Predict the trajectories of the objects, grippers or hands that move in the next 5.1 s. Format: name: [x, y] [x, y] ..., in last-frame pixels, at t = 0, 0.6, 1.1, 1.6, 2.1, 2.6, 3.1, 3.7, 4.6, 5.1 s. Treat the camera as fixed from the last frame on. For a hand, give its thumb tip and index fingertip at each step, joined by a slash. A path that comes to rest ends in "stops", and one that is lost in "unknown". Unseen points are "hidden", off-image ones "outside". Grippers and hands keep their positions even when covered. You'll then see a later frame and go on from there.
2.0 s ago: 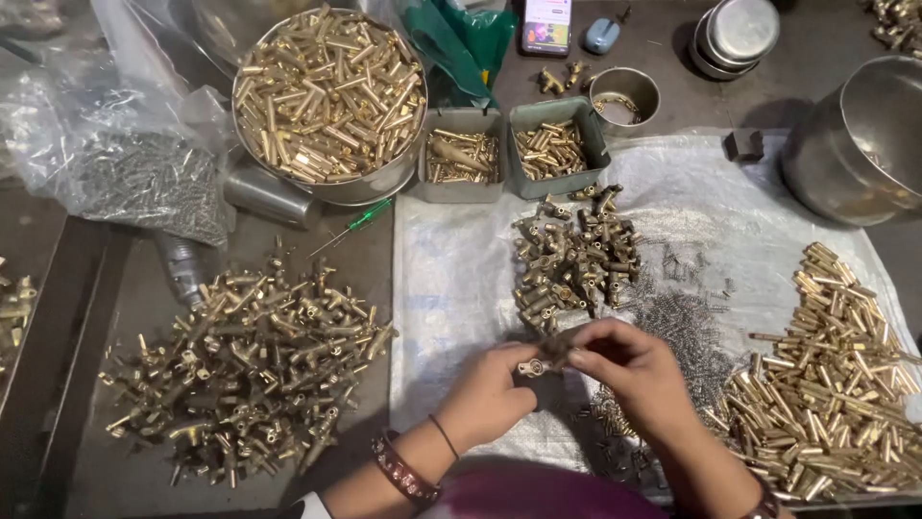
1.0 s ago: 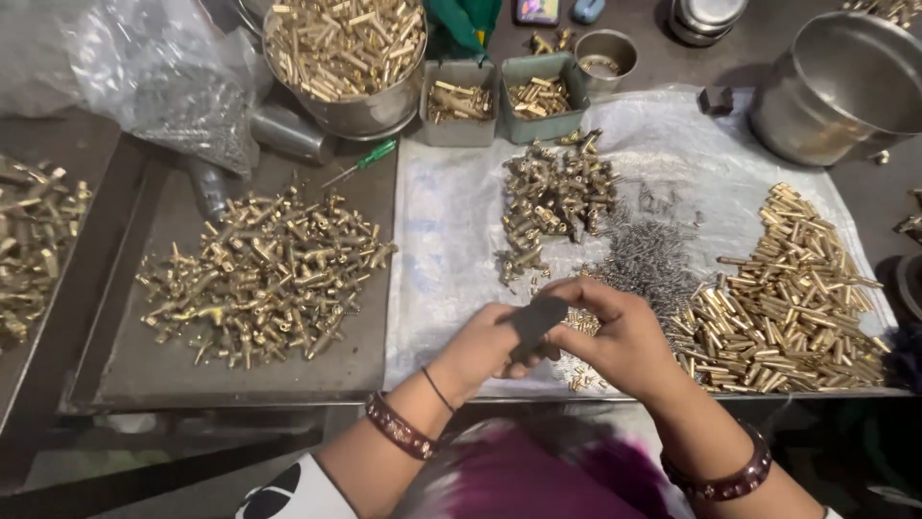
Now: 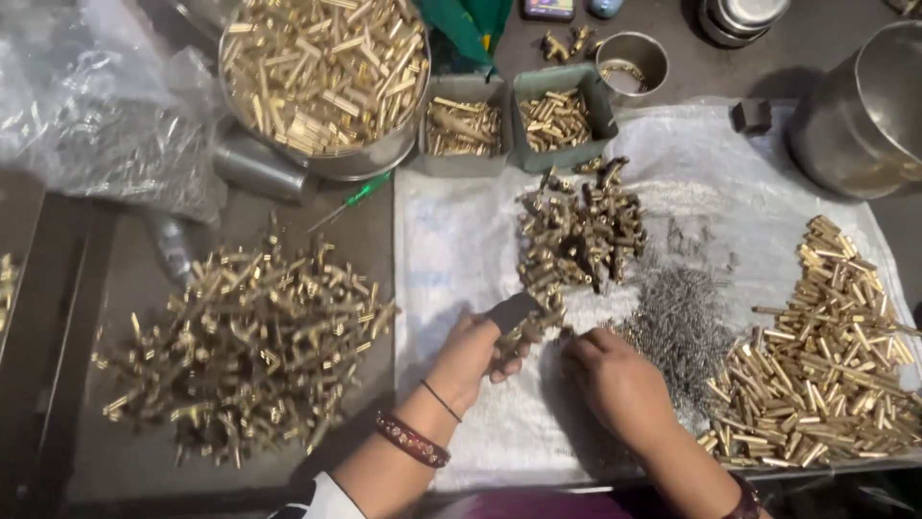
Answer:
brass valve fitting: [516, 337] [509, 352] [498, 364] [493, 343] hidden hidden hidden [555, 326] stops
brass valve fitting: hidden hidden hidden hidden hidden hidden hidden [501, 366] [509, 369] [487, 353]
left hand: [515, 304]/[531, 340] [499, 330]/[516, 346] [500, 350]/[515, 367] [498, 318]/[500, 345] [494, 326]/[509, 345] [509, 356]/[511, 373] [515, 348]/[526, 352] [507, 385]/[525, 377] [505, 396]/[532, 375] [500, 372]/[517, 364]
right hand: [574, 363]/[573, 347] [545, 355]/[543, 335] [571, 349]/[573, 332] [539, 353]/[532, 337] [514, 356]/[516, 340] [567, 314]/[573, 298] [561, 319]/[563, 311] [595, 292]/[611, 281] [552, 348]/[556, 328] [743, 288]/[748, 284]

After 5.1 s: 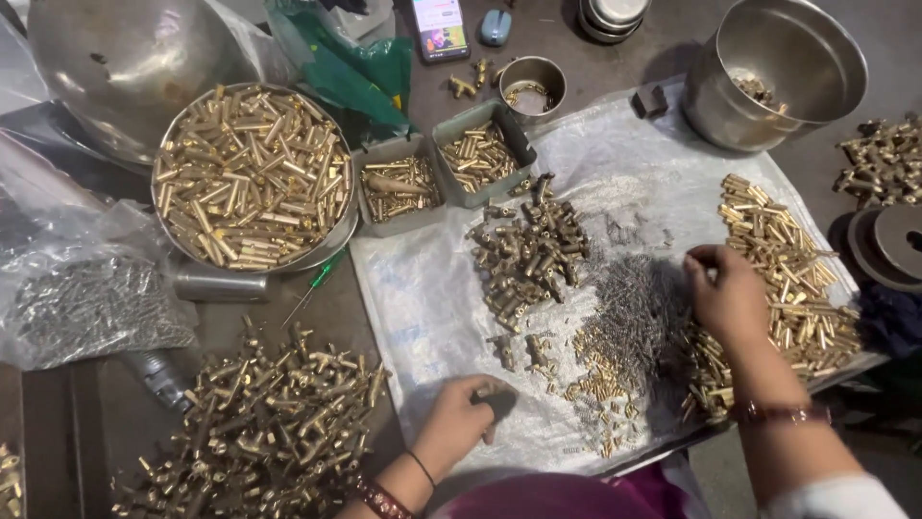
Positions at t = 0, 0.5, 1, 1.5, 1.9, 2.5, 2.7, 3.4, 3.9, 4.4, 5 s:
brass valve fitting: [540, 355] [540, 355] [540, 355] [540, 355] [540, 355] [539, 350] [536, 353] [509, 380] hidden hidden hidden
brass valve fitting: [484, 394] [507, 408] [491, 407] [483, 400] [486, 417] [488, 408] [486, 407] [482, 402] [478, 399] [491, 399] [368, 395]
left hand: [501, 408]/[514, 394] [506, 433]/[521, 415] [491, 385]/[505, 407] [478, 358]/[499, 396] [477, 372]/[500, 391] [496, 379]/[506, 402] [501, 394]/[514, 386] [494, 415]/[504, 374] [489, 414]/[492, 383] [509, 412]/[511, 403] [456, 421]/[482, 384]
right hand: [688, 263]/[692, 257] [532, 395]/[517, 396] [535, 330]/[528, 322] [551, 326]/[541, 310] [502, 409]/[499, 396] [543, 370]/[549, 341] [549, 367]/[549, 351] [527, 390]/[526, 382] [575, 365]/[574, 347] [549, 367]/[554, 350] [597, 334]/[594, 308]

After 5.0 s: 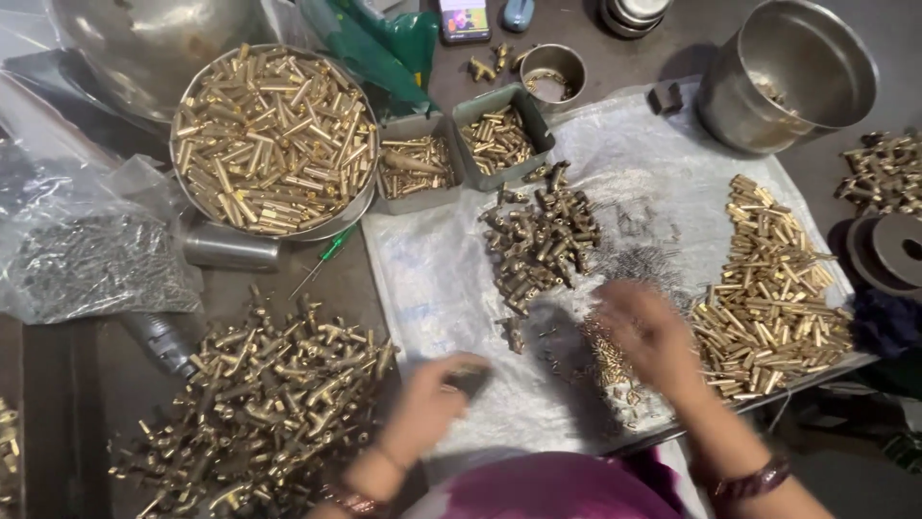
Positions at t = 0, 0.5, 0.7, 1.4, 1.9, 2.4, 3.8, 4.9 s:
brass valve fitting: [376, 370] [243, 357] hidden hidden hidden hidden hidden hidden
brass valve fitting: [513, 333] [513, 333] [513, 333] [513, 333] [513, 333] [513, 333] [516, 348] [508, 379]
left hand: [460, 402]/[486, 366] [250, 390]/[255, 339] [410, 368]/[430, 315] [510, 399]/[528, 376] [527, 411]/[538, 408] [497, 352]/[507, 378] [497, 374]/[511, 353] [511, 406]/[528, 387]
right hand: [603, 320]/[601, 296] [700, 289]/[715, 271] [696, 289]/[710, 283] [557, 376]/[547, 364] [539, 391]/[538, 379] [552, 337]/[549, 323] [526, 351]/[523, 331] [541, 358]/[534, 340]

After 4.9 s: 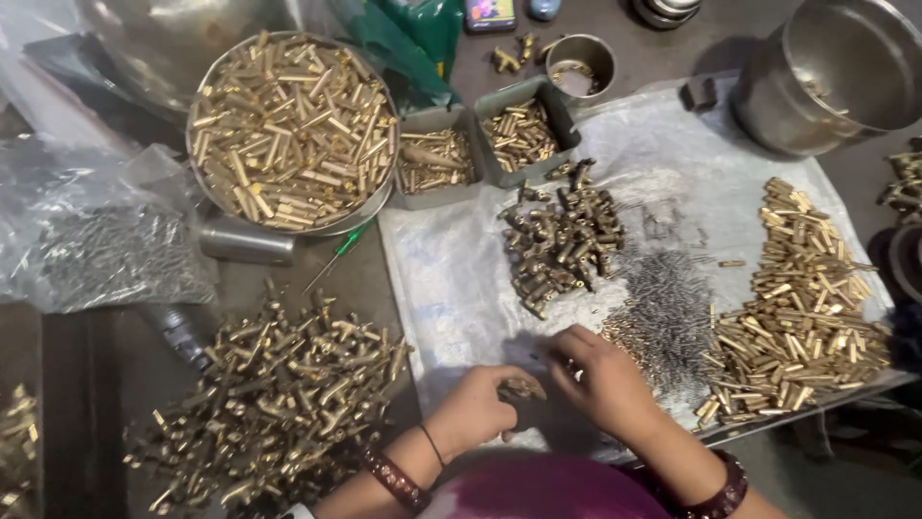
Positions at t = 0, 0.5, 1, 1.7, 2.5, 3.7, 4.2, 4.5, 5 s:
brass valve fitting: [519, 388] [516, 390] [507, 376] [517, 392] [520, 392] [508, 409] [507, 406] stops
left hand: [521, 416]/[539, 397] [519, 408]/[534, 395] [523, 395]/[539, 377] [517, 413]/[532, 387] [525, 413]/[537, 392] [501, 432]/[521, 419] [508, 425]/[525, 413] [485, 427]/[517, 419] [512, 421]/[526, 401]
right hand: [555, 369]/[548, 350] [550, 400]/[537, 372] [552, 388]/[548, 379] [542, 401]/[543, 388] [541, 397]/[542, 380] [508, 354]/[500, 334] [438, 324]/[428, 287] [509, 375]/[491, 349] [525, 409]/[526, 394]

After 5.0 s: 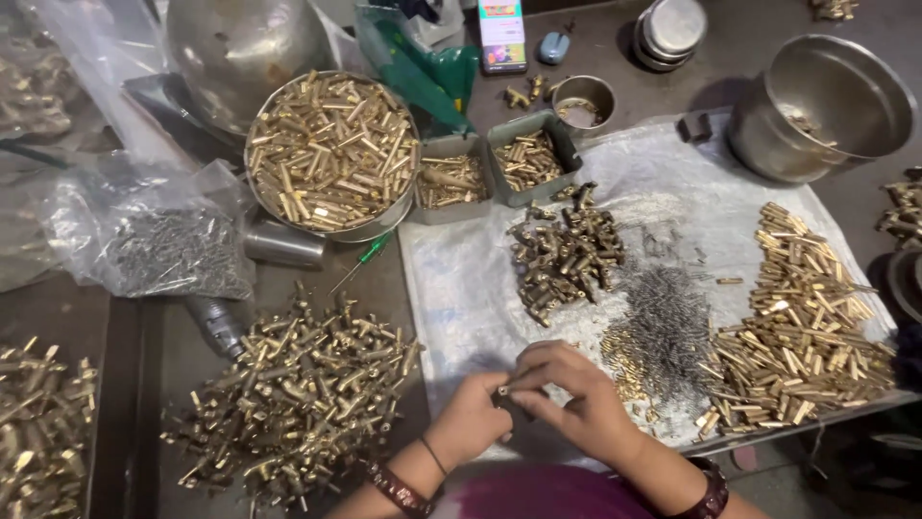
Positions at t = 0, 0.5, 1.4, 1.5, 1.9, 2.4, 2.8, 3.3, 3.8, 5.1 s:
brass valve fitting: [504, 392] [509, 359] [536, 407] [523, 440] [526, 421] [510, 396] [500, 397] [507, 397] hidden hidden
left hand: [514, 416]/[528, 398] [525, 376]/[538, 364] [540, 430]/[552, 428] [546, 413]/[549, 426] [535, 371]/[554, 410] [510, 369]/[521, 396] [495, 355]/[515, 399] [503, 371]/[523, 379] [525, 387]/[529, 413] [516, 406]/[527, 402]
right hand: [523, 394]/[524, 380] [721, 286]/[727, 269] [552, 411]/[548, 400] [545, 423]/[539, 401] [537, 398]/[540, 395] [571, 355]/[564, 339] [568, 347]/[558, 333] [526, 385]/[524, 373] [569, 311]/[569, 303] [581, 360]/[581, 343]

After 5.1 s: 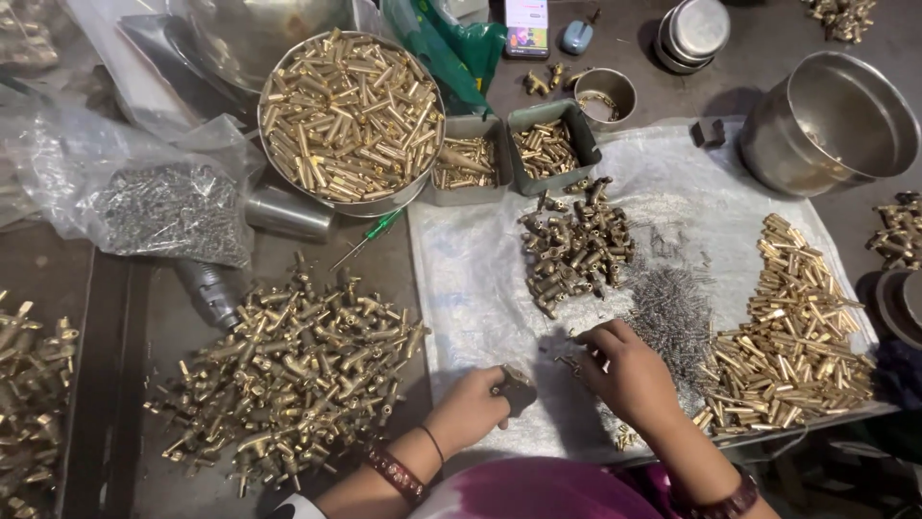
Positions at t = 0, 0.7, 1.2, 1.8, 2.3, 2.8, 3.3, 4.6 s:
brass valve fitting: [514, 376] [509, 382] [505, 381] [499, 375] [493, 378] [492, 372] [492, 373] [506, 382]
left hand: [514, 397]/[525, 394] [509, 401]/[522, 392] [508, 401]/[518, 387] [506, 391]/[512, 391] [501, 393]/[511, 377] [500, 387]/[510, 384] [498, 388]/[511, 387] [520, 395]/[520, 402]
right hand: [583, 356]/[583, 339] [530, 378]/[529, 366] [535, 372]/[534, 363] [717, 348]/[725, 333] [703, 353]/[716, 339] [719, 367]/[735, 347] [724, 361]/[730, 342] [607, 362]/[604, 342]

